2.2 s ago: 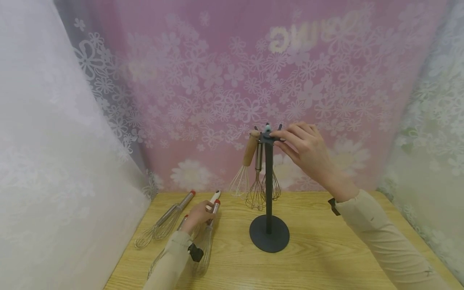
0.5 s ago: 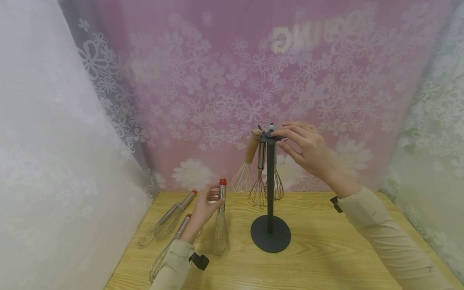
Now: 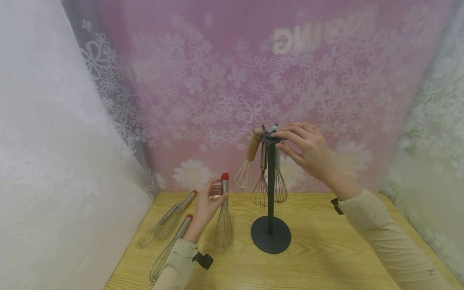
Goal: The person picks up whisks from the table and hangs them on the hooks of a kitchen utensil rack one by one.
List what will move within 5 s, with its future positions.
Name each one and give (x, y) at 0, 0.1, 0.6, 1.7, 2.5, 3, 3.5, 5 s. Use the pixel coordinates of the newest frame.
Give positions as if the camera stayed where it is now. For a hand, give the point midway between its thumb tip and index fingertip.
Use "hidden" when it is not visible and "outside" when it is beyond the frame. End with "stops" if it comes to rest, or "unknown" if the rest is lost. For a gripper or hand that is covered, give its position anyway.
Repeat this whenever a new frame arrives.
steel whisk with red cap: (225, 205) (225, 204) (227, 199) (233, 193) (236, 188) (238, 185) (240, 181) (241, 158)
left hand: (231, 186) (231, 185) (234, 181) (238, 175) (242, 171) (245, 167) (247, 162) (252, 149)

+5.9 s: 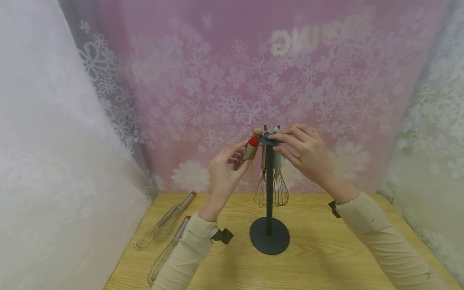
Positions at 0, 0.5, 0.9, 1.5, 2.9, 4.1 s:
steel whisk with red cap: (245, 157) (247, 167) (252, 172) (259, 172) stops
left hand: (253, 151) (257, 153) (261, 153) (263, 156) (239, 159) (219, 180)

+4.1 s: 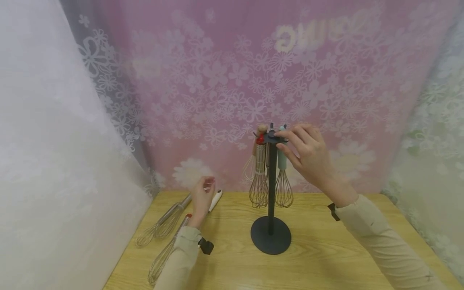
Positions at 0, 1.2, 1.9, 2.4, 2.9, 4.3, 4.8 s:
white-handled whisk: (211, 208) (215, 200) (215, 201) (216, 199) (218, 198) (223, 192) (228, 188)
left hand: (220, 179) (218, 198) (219, 202) (221, 199) (223, 195) (229, 186) (234, 181)

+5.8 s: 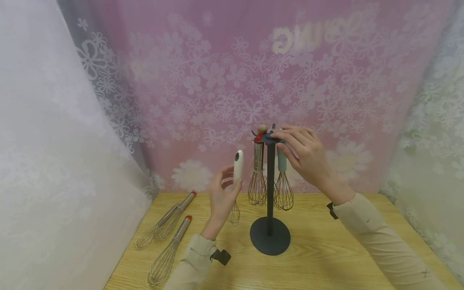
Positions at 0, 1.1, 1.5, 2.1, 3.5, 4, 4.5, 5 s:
white-handled whisk: (236, 182) (243, 177) (243, 174) (243, 170) (254, 171) stops
left hand: (244, 173) (250, 168) (249, 164) (251, 160) (260, 162) (260, 161) (259, 160) (247, 165)

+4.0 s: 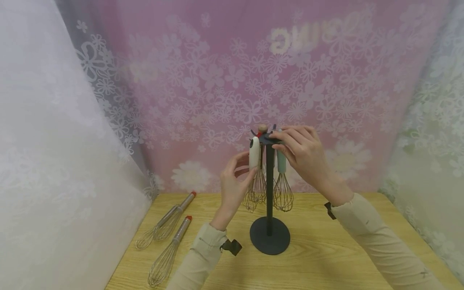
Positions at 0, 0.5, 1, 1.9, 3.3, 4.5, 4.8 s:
steel whisk with red cap: (173, 244) (173, 244) (173, 244) (173, 244) hidden (184, 232) (185, 232)
left hand: (259, 161) (257, 160) (246, 165) (228, 183) (194, 210) (191, 229) (192, 229)

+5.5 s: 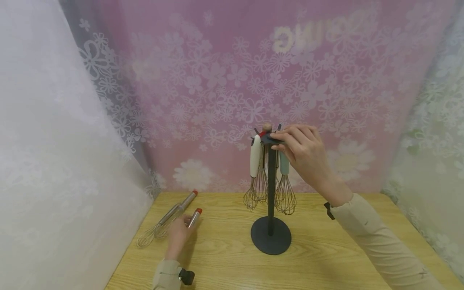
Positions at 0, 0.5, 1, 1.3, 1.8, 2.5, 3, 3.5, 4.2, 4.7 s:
steel whisk with red cap: (191, 226) (194, 222) (197, 215) (198, 213) (200, 213) (204, 211) (208, 209) (213, 206) (220, 205) (227, 205)
left hand: (199, 220) (203, 214) (206, 205) (206, 202) (207, 198) (209, 195) (214, 193) (219, 190) (227, 189) (234, 188)

